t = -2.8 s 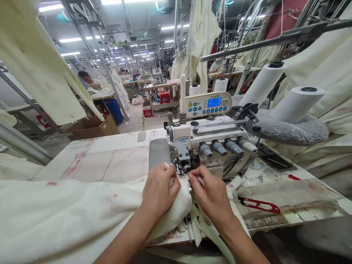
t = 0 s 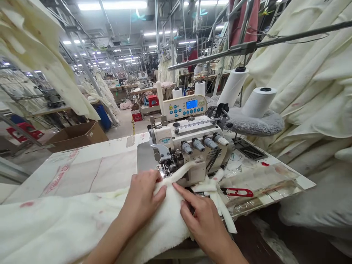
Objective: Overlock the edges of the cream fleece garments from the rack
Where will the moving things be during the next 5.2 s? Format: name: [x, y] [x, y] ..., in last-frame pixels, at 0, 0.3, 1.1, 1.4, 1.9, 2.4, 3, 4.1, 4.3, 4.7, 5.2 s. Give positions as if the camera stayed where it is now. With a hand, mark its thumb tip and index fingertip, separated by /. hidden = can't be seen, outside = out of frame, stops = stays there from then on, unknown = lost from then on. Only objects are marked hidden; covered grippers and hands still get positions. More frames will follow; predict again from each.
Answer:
cream fleece garment with pink print: [77, 224] [75, 231] [83, 226] [67, 237] [66, 239] [65, 235] [65, 231] [77, 224] [71, 232] [72, 236] [73, 226]
left hand: [164, 185]/[162, 185] [165, 178]/[164, 183] [161, 177]/[161, 182] [165, 186]/[163, 185] [162, 180]/[163, 182] [160, 174]/[161, 177] [161, 174]/[160, 177] [166, 206]/[170, 191] [171, 222]/[180, 209] [174, 210]/[177, 201] [153, 162]/[151, 160]
right hand: [185, 203]/[172, 184] [182, 200]/[172, 178] [180, 201]/[172, 176] [187, 188]/[184, 173] [177, 178]/[179, 185] [177, 173]/[177, 176] [177, 191]/[179, 207] [177, 211]/[176, 211] [183, 225]/[175, 221] [191, 211]/[182, 210] [182, 186]/[177, 185]

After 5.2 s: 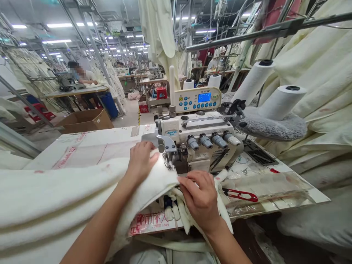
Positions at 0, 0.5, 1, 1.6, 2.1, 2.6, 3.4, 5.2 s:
cream fleece garment with pink print: [77, 202] [54, 199] [3, 245] outside hidden hidden hidden hidden
left hand: [156, 153]/[154, 151] [148, 137]/[146, 136] [159, 209]/[160, 194] [104, 180]/[111, 165] unknown
right hand: [183, 180]/[179, 179] [179, 190]/[175, 186] [171, 188]/[167, 201] [190, 208]/[191, 189] unknown

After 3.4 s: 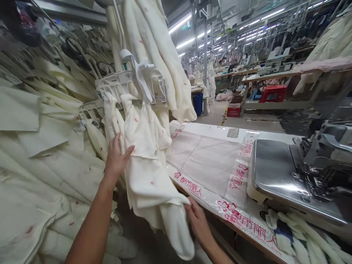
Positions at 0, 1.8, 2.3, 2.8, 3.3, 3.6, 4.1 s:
cream fleece garment with pink print: [150, 172] [143, 148] [107, 121] hidden hidden hidden [240, 177]
left hand: [133, 147]/[123, 136] [133, 101]/[134, 104] unknown

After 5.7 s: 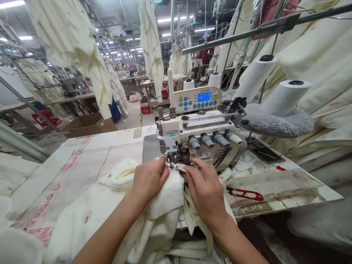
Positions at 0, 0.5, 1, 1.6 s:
cream fleece garment with pink print: [107, 209] [109, 221] [108, 226] [105, 218]
left hand: [163, 164]/[163, 166] [168, 208]/[176, 203] [175, 228]/[183, 219] [163, 212]/[172, 198]
right hand: [191, 175]/[184, 173] [178, 206]/[175, 198] [183, 233]/[173, 226] [198, 215]/[191, 214]

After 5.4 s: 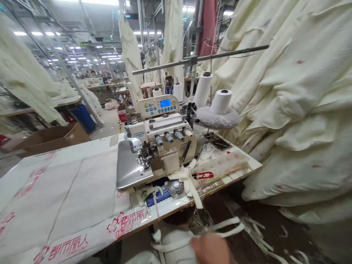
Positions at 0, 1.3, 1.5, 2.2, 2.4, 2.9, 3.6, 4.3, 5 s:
cream fleece garment with pink print: hidden outside outside outside outside [7, 243] [52, 222] [57, 218] [70, 209]

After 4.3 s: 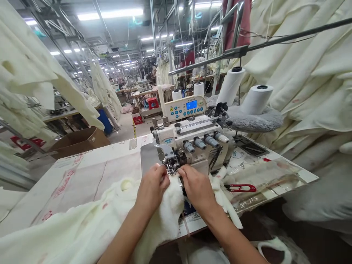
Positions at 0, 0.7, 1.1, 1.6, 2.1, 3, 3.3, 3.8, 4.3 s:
cream fleece garment with pink print: [93, 227] [104, 218] [103, 223] [89, 232] [89, 232] [93, 240] [90, 244] [83, 241] [80, 236]
left hand: [165, 175]/[165, 180] [165, 175]/[166, 179] [163, 174]/[164, 178] [163, 174]/[163, 179] [164, 175]/[164, 178] [181, 228]/[186, 212] [180, 225]/[188, 217] [175, 198]/[175, 192] [154, 163]/[153, 162]
right hand: [181, 169]/[180, 175] [181, 169]/[182, 174] [186, 175]/[187, 170] [178, 192]/[181, 208] [178, 201]/[175, 196] [184, 220]/[180, 220] [188, 219]/[187, 235] [198, 208]/[190, 211] [188, 185]/[182, 185]

